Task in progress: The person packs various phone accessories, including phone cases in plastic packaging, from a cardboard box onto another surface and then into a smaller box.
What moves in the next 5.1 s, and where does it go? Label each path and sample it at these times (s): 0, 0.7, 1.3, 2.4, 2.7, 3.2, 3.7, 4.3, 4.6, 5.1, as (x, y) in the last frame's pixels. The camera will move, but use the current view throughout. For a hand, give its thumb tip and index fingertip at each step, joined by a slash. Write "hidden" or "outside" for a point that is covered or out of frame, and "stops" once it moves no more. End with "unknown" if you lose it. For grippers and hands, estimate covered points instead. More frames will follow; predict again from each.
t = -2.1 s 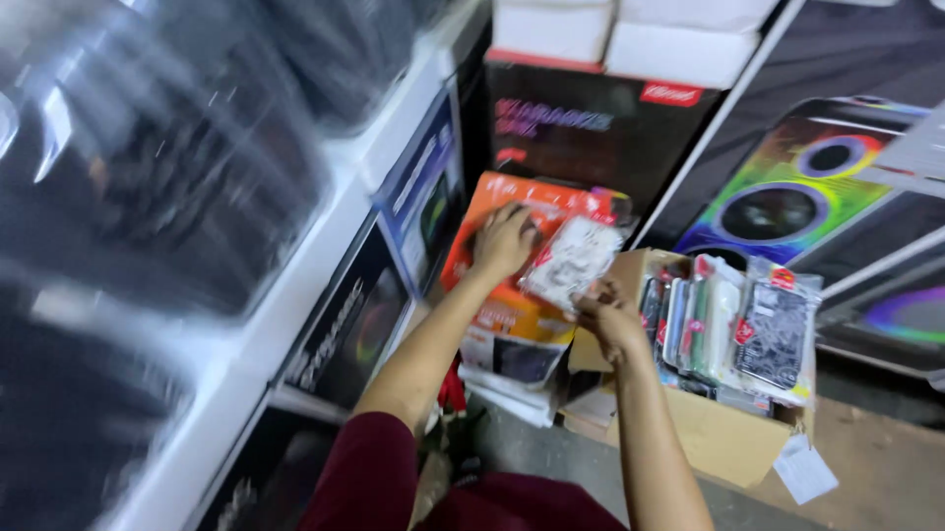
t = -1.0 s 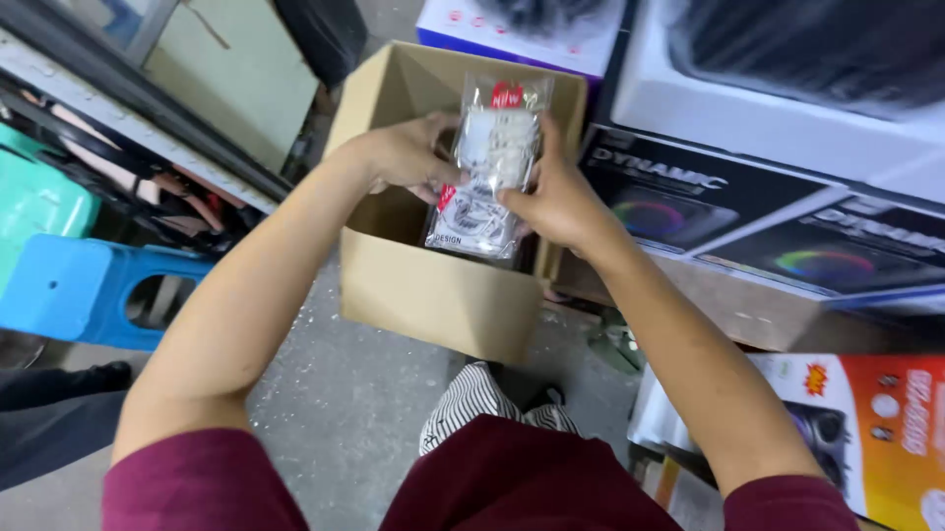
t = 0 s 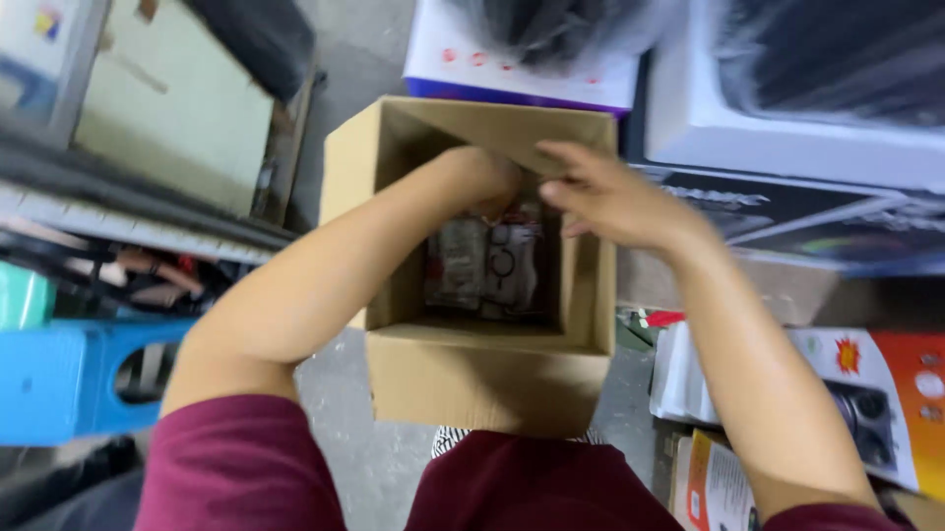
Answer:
left hand: (506, 229)/(505, 207) outside outside outside outside outside outside outside outside outside
right hand: (551, 186)/(544, 138) outside outside outside outside outside outside outside outside outside

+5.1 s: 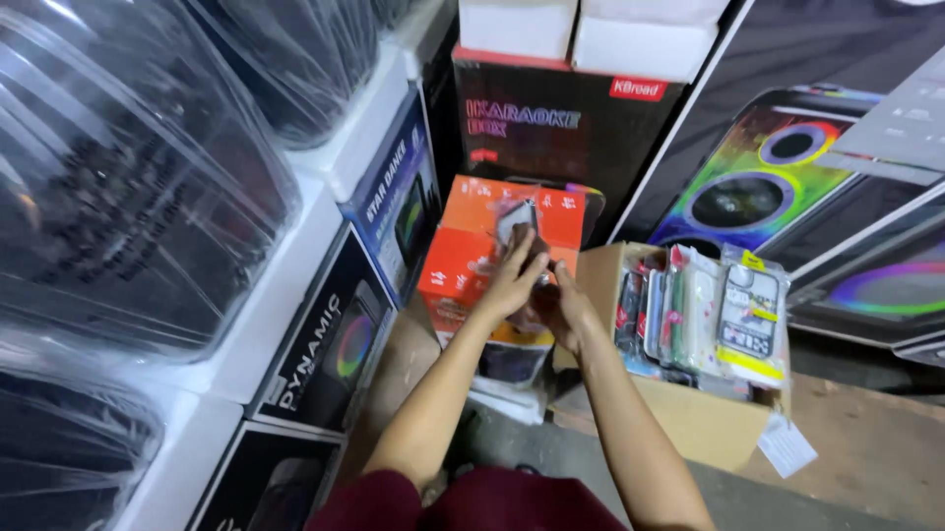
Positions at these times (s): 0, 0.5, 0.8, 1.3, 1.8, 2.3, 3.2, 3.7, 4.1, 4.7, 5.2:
black patterned phone case in plastic bag: (518, 248) (519, 252) (531, 260) (525, 254) (519, 254) (522, 250) (436, 334) outside outside outside outside
brown wiping cloth: (520, 265) (469, 235) (536, 217) (535, 209) (509, 238) (482, 207) (471, 223) stops
left hand: (546, 252)/(534, 227) (499, 235)/(466, 202) (566, 230)/(570, 220) (560, 217)/(564, 200) (531, 253)/(536, 231) (501, 214)/(495, 195) (434, 336)/(407, 323) outside outside outside outside
right hand: (556, 269)/(543, 270) (533, 282)/(547, 269) (545, 293)/(562, 273) (542, 288)/(547, 278) (538, 289)/(541, 278) (545, 284)/(549, 272) (484, 388)/(482, 348) outside outside outside outside

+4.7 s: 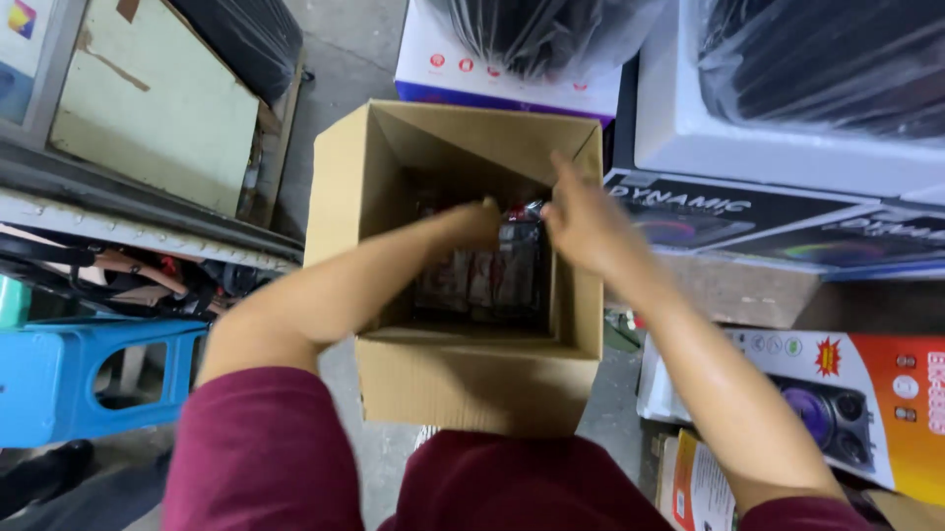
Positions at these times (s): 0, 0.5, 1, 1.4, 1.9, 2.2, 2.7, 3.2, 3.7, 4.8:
left hand: (480, 227)/(473, 229) (706, 345)/(723, 316) outside outside outside outside outside outside outside outside
right hand: (552, 208)/(561, 155) (844, 355)/(862, 320) outside outside outside outside outside outside outside outside

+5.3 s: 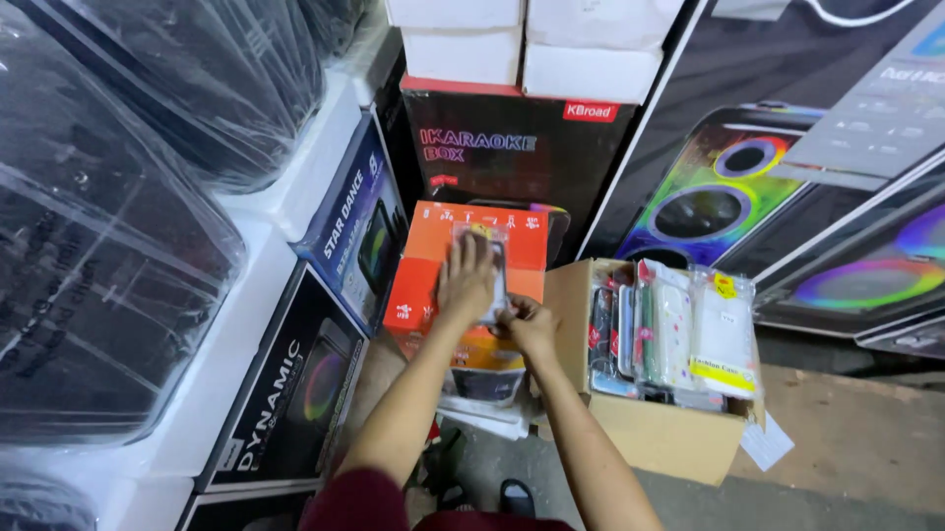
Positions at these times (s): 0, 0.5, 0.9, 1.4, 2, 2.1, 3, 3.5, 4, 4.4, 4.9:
black-rimmed printed phone case in yellow-tagged bag: (481, 276) (480, 276) (484, 278) (490, 279) (494, 277) (496, 279) (512, 265) (354, 423) outside outside outside
brown wiping cloth: (471, 255) (472, 259) (482, 317) (454, 272) (510, 264) (514, 251) (440, 251) (422, 282) stops
left hand: (491, 271)/(488, 244) (491, 274)/(487, 252) (495, 267)/(478, 261) (474, 273)/(454, 241) (524, 271)/(525, 252) (531, 259)/(533, 242) (462, 262)/(452, 235) (348, 408)/(321, 395) outside outside outside
right hand: (499, 312)/(505, 301) (499, 310)/(508, 298) (509, 290)/(494, 280) (508, 313)/(522, 288) (511, 317)/(514, 296) (508, 316)/(515, 296) (538, 308)/(553, 277) (417, 455)/(395, 401) outside outside outside

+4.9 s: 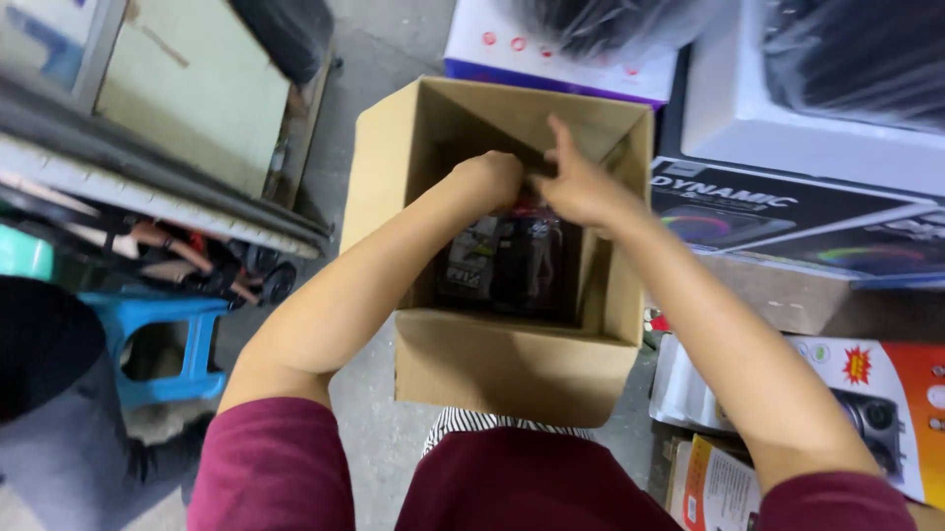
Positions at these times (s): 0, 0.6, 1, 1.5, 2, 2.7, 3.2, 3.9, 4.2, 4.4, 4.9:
left hand: (491, 206)/(492, 198) outside outside outside outside outside outside outside outside outside outside
right hand: (536, 185)/(553, 120) outside outside outside outside outside outside outside outside outside outside

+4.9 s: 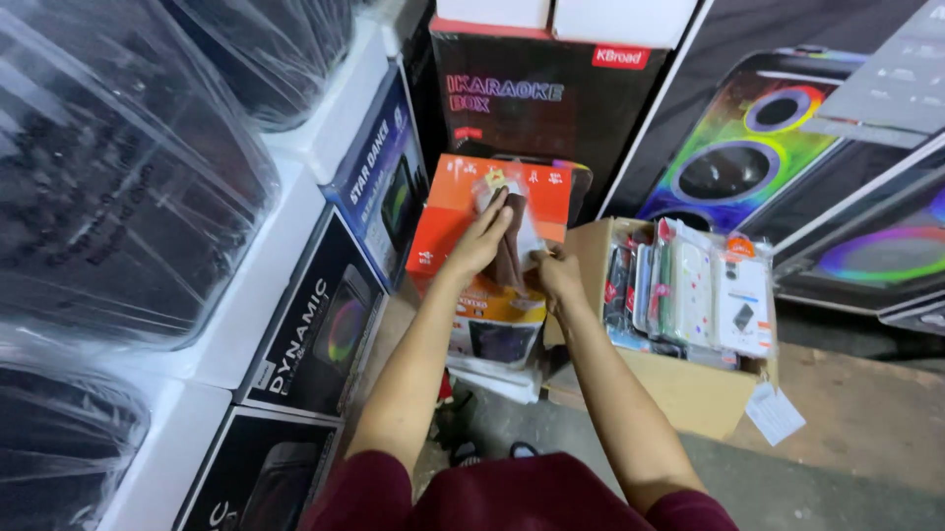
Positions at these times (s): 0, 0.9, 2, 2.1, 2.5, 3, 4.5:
brown wiping cloth: (506, 243) (522, 240) (535, 214) (506, 193) (514, 245) (482, 248) (471, 250)
left hand: (513, 208)/(508, 192) (543, 250)/(543, 238) (555, 224)/(560, 206) (532, 195)/(532, 175) (529, 256)/(531, 236) (494, 228)/(465, 216) (492, 232)/(465, 212)

